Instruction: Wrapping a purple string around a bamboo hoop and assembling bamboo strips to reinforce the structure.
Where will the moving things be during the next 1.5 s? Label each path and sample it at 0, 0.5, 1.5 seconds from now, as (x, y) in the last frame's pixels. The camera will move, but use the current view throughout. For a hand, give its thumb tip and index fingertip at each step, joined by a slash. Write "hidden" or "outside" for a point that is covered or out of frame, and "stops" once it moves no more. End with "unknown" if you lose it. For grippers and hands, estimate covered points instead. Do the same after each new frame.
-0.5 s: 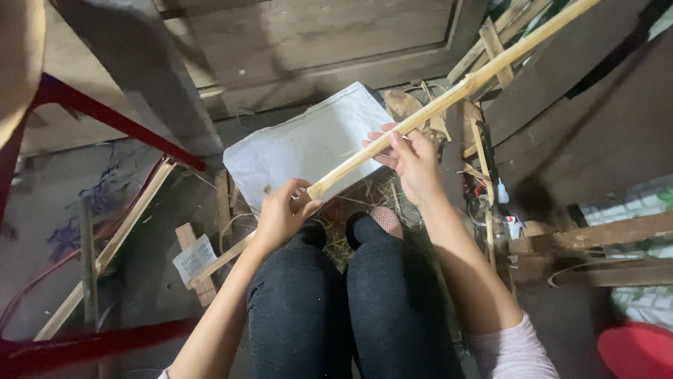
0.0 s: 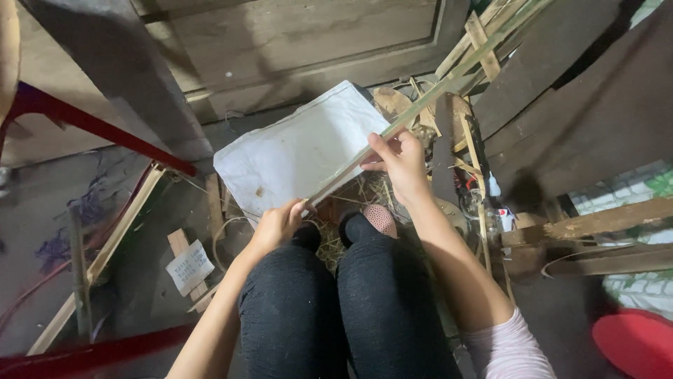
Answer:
long flat bamboo strip: (387, 135) (353, 137) (238, 137)
left hand: (302, 204)/(306, 209) (293, 204)/(299, 216) (231, 149)/(255, 158)
right hand: (373, 133)/(378, 134) (398, 124)/(398, 126) (452, 272)/(456, 268)

